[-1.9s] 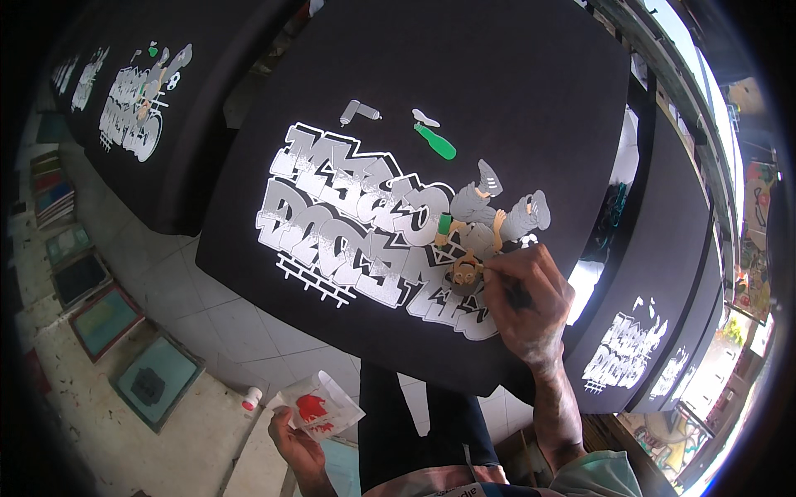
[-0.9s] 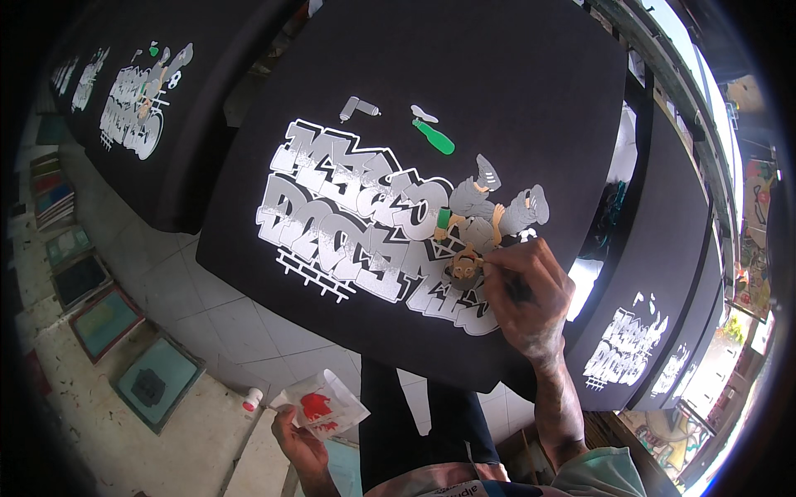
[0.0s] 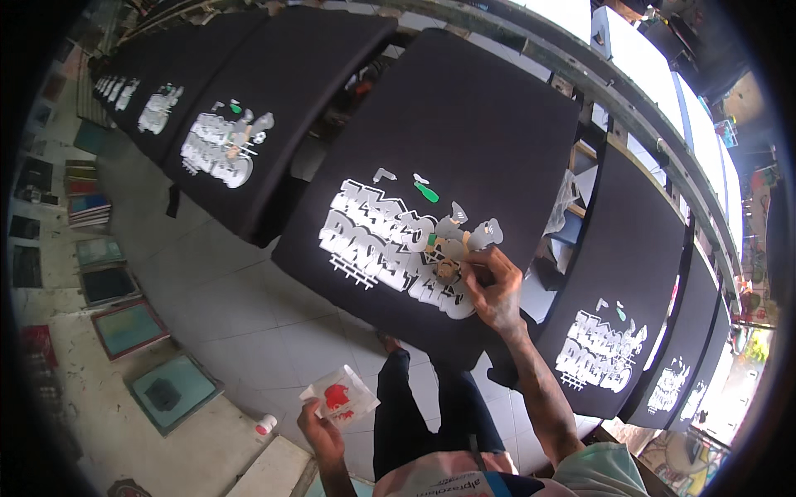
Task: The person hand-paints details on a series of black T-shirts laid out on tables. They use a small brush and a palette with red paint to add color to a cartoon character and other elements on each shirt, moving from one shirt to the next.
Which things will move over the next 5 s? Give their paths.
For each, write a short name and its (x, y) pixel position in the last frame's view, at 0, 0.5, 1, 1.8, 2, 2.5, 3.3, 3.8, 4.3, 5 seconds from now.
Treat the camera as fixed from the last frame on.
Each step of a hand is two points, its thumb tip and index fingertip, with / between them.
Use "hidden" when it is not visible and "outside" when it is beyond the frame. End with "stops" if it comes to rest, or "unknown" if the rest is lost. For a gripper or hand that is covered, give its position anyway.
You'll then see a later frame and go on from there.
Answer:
white paper palette with red paint: (338, 396) (346, 423) (347, 428) outside outside outside outside outside outside outside
left hand: (311, 404)/(314, 397) (323, 433)/(326, 421) (325, 441)/(327, 426) outside outside outside outside outside outside outside
right hand: (467, 269)/(469, 262) (457, 263)/(460, 258) (463, 259)/(465, 253) (507, 489)/(505, 487) outside outside outside outside outside outside

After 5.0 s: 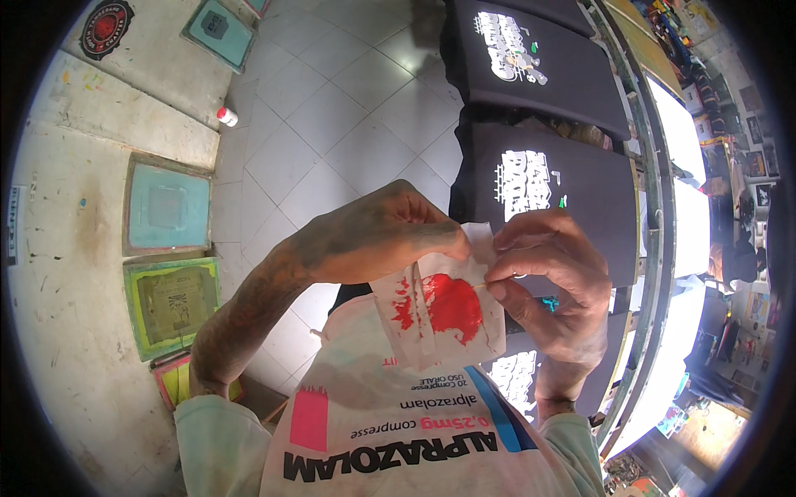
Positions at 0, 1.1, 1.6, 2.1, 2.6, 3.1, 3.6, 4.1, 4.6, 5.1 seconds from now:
white paper palette with red paint: (442, 302) (415, 294) (304, 244) (289, 262) (305, 261) (314, 266) stops
small thin wooden brush: (483, 283) (606, 281) (542, 250) (536, 247) stops
left hand: (452, 250)/(455, 261) (397, 250)/(406, 244) (282, 220)/(294, 216) (276, 246)/(293, 232) (297, 256)/(307, 234) (304, 258)/(319, 239) stops
right hand: (491, 295)/(493, 274) (618, 283)/(620, 273) (544, 256)/(548, 250) (538, 250)/(542, 243) stops

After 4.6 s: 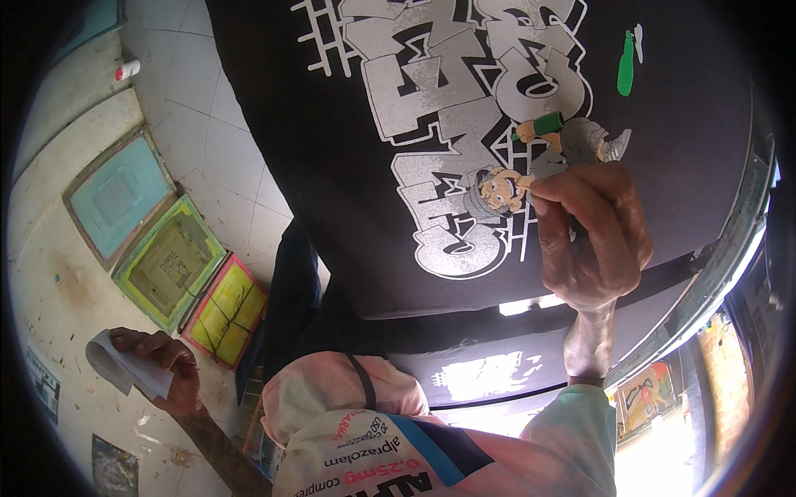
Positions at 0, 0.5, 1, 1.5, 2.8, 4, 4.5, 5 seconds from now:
white paper palette with red paint: (127, 364) (128, 363) (128, 360) (232, 326) (251, 376) (277, 372) (259, 332) (228, 333)
small thin wooden brush: (526, 189) (526, 188) (526, 189) hidden (290, 479) (311, 467) (581, 246) (534, 184)
left hand: (114, 356)/(112, 328) (116, 355)/(113, 327) (120, 349)/(114, 325) (157, 337)/(171, 306) (192, 389)/(217, 340) (204, 384)/(233, 336) (184, 349)/(200, 303) (169, 339)/(183, 297)
right hand: (542, 190)/(547, 181) (532, 196)/(541, 184) (541, 192)/(547, 184) (557, 308)/(568, 306) (309, 495)/outside (348, 473)/outside (580, 251)/(609, 251) (542, 203)/(556, 196)

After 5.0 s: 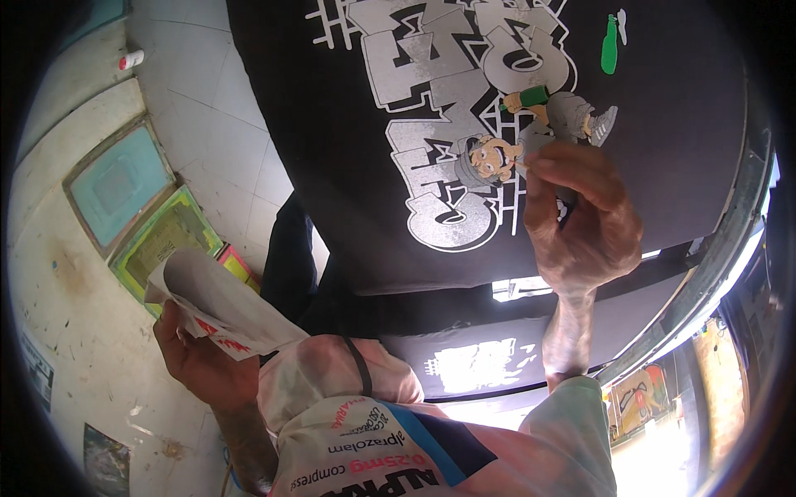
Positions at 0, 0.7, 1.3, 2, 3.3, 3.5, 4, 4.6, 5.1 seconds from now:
white paper palette with red paint: (221, 308) (217, 303) (219, 303) (220, 304) (223, 307) (223, 303) (222, 300) (287, 309) (276, 326)
small thin wooden brush: (525, 157) (519, 160) (518, 161) (518, 161) (517, 165) (519, 161) (518, 159) (318, 338) (351, 381)
left hand: (162, 312)/(179, 270) (158, 310)/(180, 267) (160, 310)/(179, 266) (163, 308)/(186, 265) (164, 308)/(186, 268) (165, 305)/(187, 263) (164, 305)/(187, 264) (222, 333)/(235, 308) (208, 330)/(227, 317)
right hand: (533, 177)/(546, 165) (532, 173)/(543, 160) (529, 175)/(541, 164) (529, 175)/(541, 164) (530, 179)/(540, 166) (532, 177)/(543, 164) (530, 175)/(541, 162) (363, 372)/(325, 375) (380, 401)/(363, 431)

